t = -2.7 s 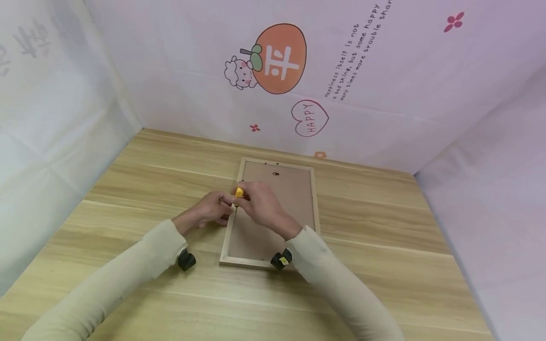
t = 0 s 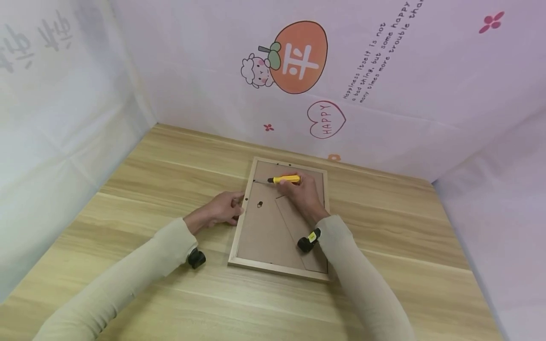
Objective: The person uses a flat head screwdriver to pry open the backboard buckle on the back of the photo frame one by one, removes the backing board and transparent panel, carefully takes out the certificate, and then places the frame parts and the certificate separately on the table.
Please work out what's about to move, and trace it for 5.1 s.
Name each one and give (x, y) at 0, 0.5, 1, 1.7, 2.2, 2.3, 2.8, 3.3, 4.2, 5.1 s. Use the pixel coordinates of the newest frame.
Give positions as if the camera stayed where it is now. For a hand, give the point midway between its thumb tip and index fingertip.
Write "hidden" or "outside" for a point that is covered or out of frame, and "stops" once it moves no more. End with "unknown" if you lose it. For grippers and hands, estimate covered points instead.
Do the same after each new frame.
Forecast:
yellow-handled screwdriver: (279, 179) (273, 171) (256, 162) (275, 168) (291, 186) (293, 189) (305, 201) (358, 211) (404, 248) (424, 251)
right hand: (286, 180) (278, 170) (257, 168) (278, 168) (298, 185) (301, 189) (314, 202) (364, 213) (411, 253) (429, 259)

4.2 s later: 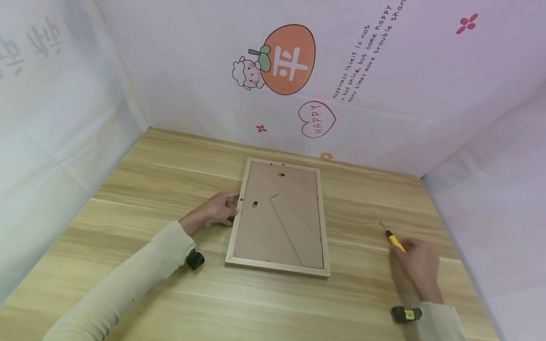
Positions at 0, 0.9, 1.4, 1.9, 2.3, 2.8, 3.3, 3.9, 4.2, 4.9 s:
yellow-handled screwdriver: (393, 240) (412, 242) stops
left hand: (244, 202) (244, 201) (244, 202) (244, 201) (243, 201) (247, 195) (250, 193) (250, 193) (249, 192) (240, 184)
right hand: (402, 246) (419, 251) (419, 250) (420, 236) (389, 229) (349, 222) (329, 223) stops

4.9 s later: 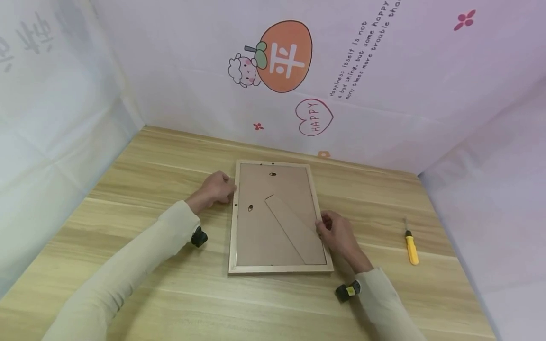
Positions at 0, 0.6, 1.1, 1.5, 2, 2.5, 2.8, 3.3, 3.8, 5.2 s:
wooden photo frame: (278, 214) (277, 219) (274, 223) (273, 228) (272, 228) (270, 227) (269, 225) (268, 223) (269, 222) (265, 213)
brown backing board with stand: (278, 213) (277, 218) (274, 223) (273, 228) (272, 228) (270, 227) (269, 225) (268, 223) (269, 222) (265, 213)
left hand: (237, 183) (226, 175) (226, 174) (230, 181) (230, 183) (226, 184) (222, 185) (217, 189) (214, 191) (209, 204)
right hand: (323, 219) (321, 217) (319, 214) (316, 212) (317, 212) (327, 218) (336, 221) (338, 219) (338, 218) (327, 219)

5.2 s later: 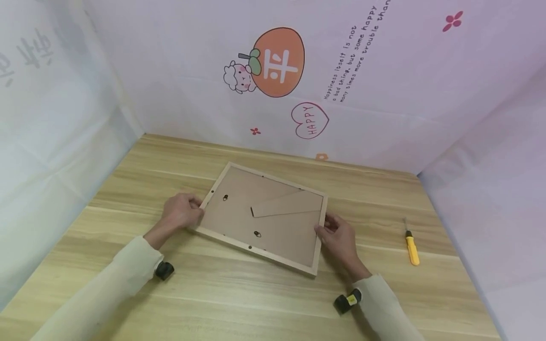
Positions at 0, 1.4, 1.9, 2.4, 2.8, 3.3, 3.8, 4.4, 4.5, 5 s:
left hand: (208, 208) (205, 231) (206, 231) (207, 230) (210, 216) (212, 207) stops
right hand: (325, 221) (326, 220) (326, 219) (326, 218) (327, 218) (304, 203) (259, 216) (258, 222) stops

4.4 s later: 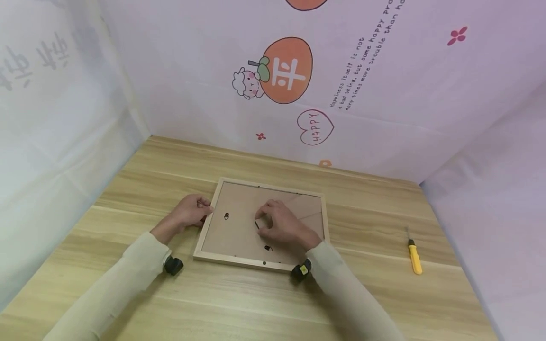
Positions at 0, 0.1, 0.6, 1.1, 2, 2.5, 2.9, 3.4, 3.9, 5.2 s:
right hand: (262, 225) (263, 226) (264, 226) (262, 223) (307, 198) (318, 202) (318, 205) (323, 200) (324, 200) (323, 210)

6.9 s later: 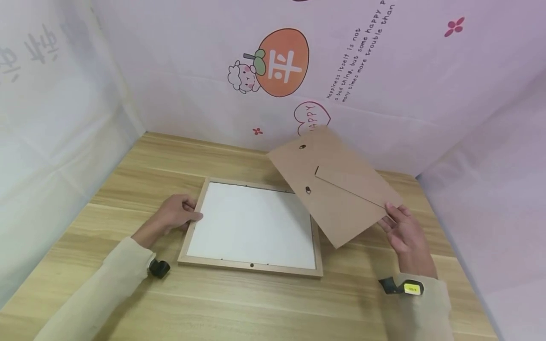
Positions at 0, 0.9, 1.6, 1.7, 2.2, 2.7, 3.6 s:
brown backing board with stand: (335, 184) (361, 204) (362, 212) stops
right hand: (397, 207) (405, 236) (404, 243) (404, 244) (401, 247) (403, 247) (409, 248)

